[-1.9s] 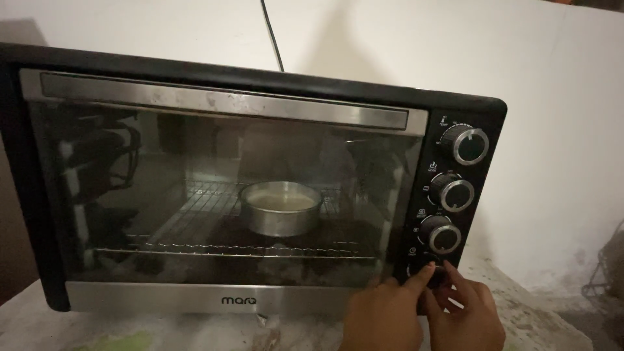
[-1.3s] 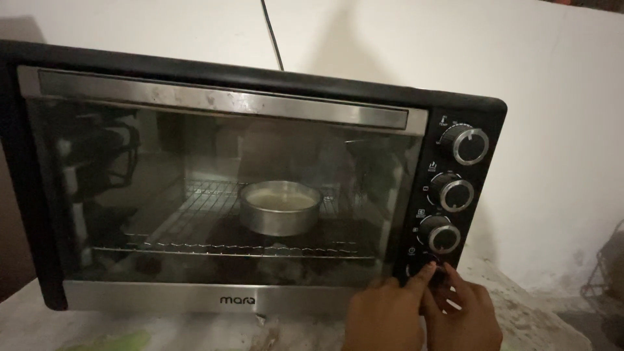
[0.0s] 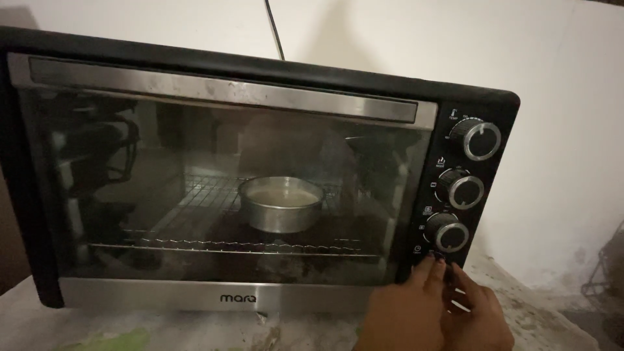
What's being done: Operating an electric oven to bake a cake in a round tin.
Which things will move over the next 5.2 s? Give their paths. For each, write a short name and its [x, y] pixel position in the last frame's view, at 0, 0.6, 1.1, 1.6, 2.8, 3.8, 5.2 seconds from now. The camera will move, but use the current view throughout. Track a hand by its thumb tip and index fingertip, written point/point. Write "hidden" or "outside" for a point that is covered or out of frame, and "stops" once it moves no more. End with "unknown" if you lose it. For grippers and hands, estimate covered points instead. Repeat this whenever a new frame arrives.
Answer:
left hand: [434, 314]/[435, 260] [416, 306]/[435, 265] [419, 298]/[440, 263] [423, 298]/[437, 265] [432, 286]/[438, 260] [438, 289]/[442, 264] [433, 292]/[443, 265]
right hand: [441, 271]/[456, 266] [444, 289]/[453, 277] [458, 286]/[459, 275] [439, 287]/[455, 275] [431, 283]/[449, 269] [432, 283]/[451, 275] [434, 287]/[456, 273]

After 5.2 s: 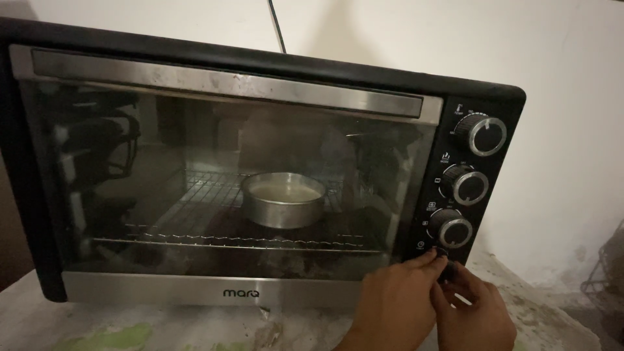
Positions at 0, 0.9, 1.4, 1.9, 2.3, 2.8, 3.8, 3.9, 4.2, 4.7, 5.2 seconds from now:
left hand: [431, 288]/[442, 262] [431, 292]/[442, 263] [431, 288]/[439, 259] [465, 274]/[465, 238] [472, 223]/[476, 188] [391, 146]/[394, 112] [287, 159]/[284, 60] [285, 155]/[275, 56] [274, 164]/[252, 43] [248, 137]/[257, 77] [255, 129]/[254, 133]
right hand: [433, 284]/[455, 270] [433, 286]/[456, 271] [431, 284]/[457, 270] [471, 267]/[502, 243] [476, 213]/[498, 163] [390, 158]/[399, 80] [283, 177]/[285, 56] [292, 179]/[291, 56] [292, 202]/[287, 91] [292, 155]/[295, 102] [276, 153]/[275, 141]

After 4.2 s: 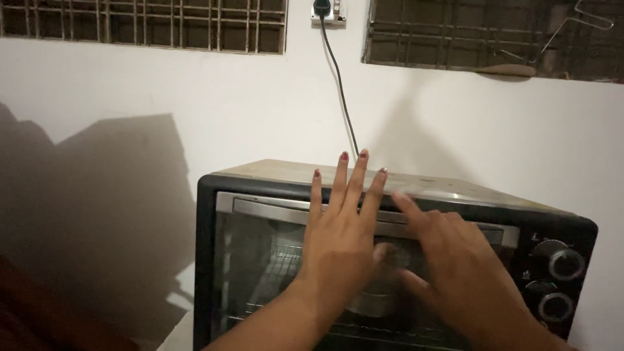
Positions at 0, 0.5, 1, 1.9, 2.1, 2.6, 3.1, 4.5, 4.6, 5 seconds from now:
left hand: [390, 252]/[384, 166] [370, 229]/[384, 188] [370, 219]/[367, 221] [413, 188]/[406, 162] [404, 102]/[421, 56] outside outside outside outside outside
right hand: [398, 282]/[398, 192] [402, 244]/[407, 203] [389, 242]/[385, 229] [408, 203]/[411, 207] [419, 142]/[416, 91] [434, 42]/outside [446, 13]/outside [417, 28]/outside [419, 25]/outside [425, 21]/outside

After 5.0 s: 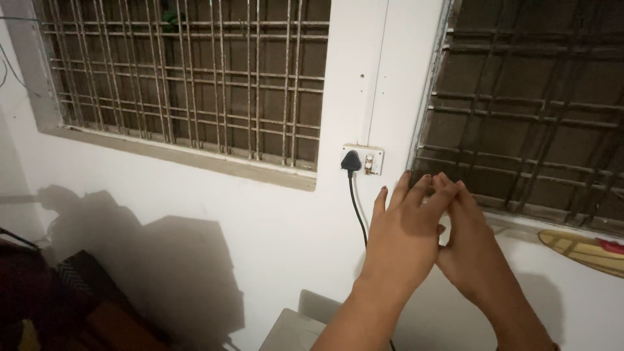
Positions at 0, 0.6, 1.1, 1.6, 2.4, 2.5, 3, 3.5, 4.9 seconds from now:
white power socket switch: [369, 162] [369, 162] [369, 162] [369, 162] [369, 162] [365, 178] [361, 181] [347, 184] hidden
left hand: [434, 225]/[453, 183] [385, 247]/[394, 211] [354, 235]/[362, 192] [341, 207]/[354, 170] [352, 179]/[354, 148] [357, 174]/[362, 145] [367, 160]/[377, 142] [354, 163]/[373, 146] [359, 168]/[376, 154]
right hand: [415, 235]/[435, 175] [376, 265]/[395, 213] [358, 245]/[367, 200] [363, 211]/[364, 174] [366, 186]/[370, 162] [367, 187]/[369, 161] [368, 172]/[375, 162] [358, 189]/[366, 162] [373, 176]/[375, 170]

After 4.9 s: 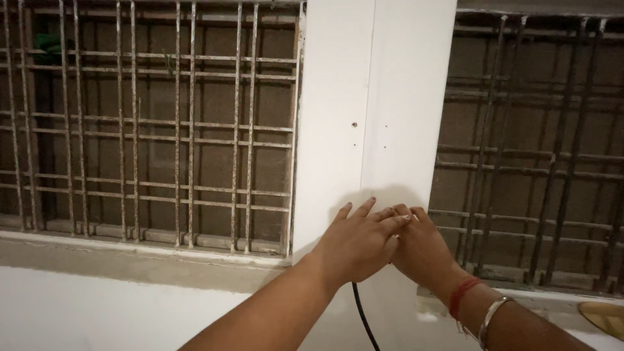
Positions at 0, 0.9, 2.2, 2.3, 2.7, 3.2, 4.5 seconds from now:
left hand: [392, 237]/[404, 215] [396, 231]/[399, 219] [460, 207]/[455, 209] [479, 199]/[485, 209] [555, 220]/[527, 193] outside/[600, 276] outside
right hand: [389, 243]/[389, 234] [385, 242]/[386, 227] [402, 233]/[397, 222] [427, 209]/[411, 218] [526, 218]/[479, 212] outside/[612, 318] outside

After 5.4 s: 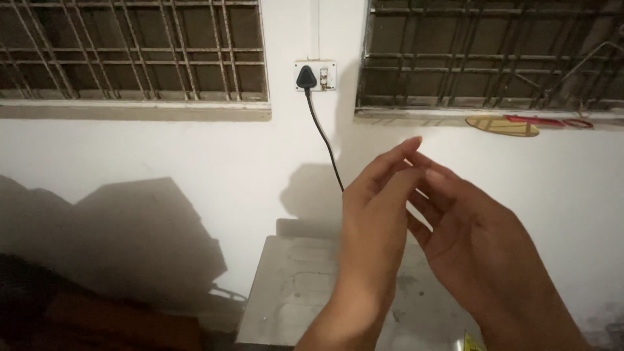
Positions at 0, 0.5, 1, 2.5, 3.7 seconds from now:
left hand: [410, 170]/[419, 145] [431, 174]/[444, 146] [445, 204]/[437, 176] outside outside
right hand: [444, 173]/[406, 160] [456, 176]/[417, 163] [437, 195]/[405, 192] outside outside

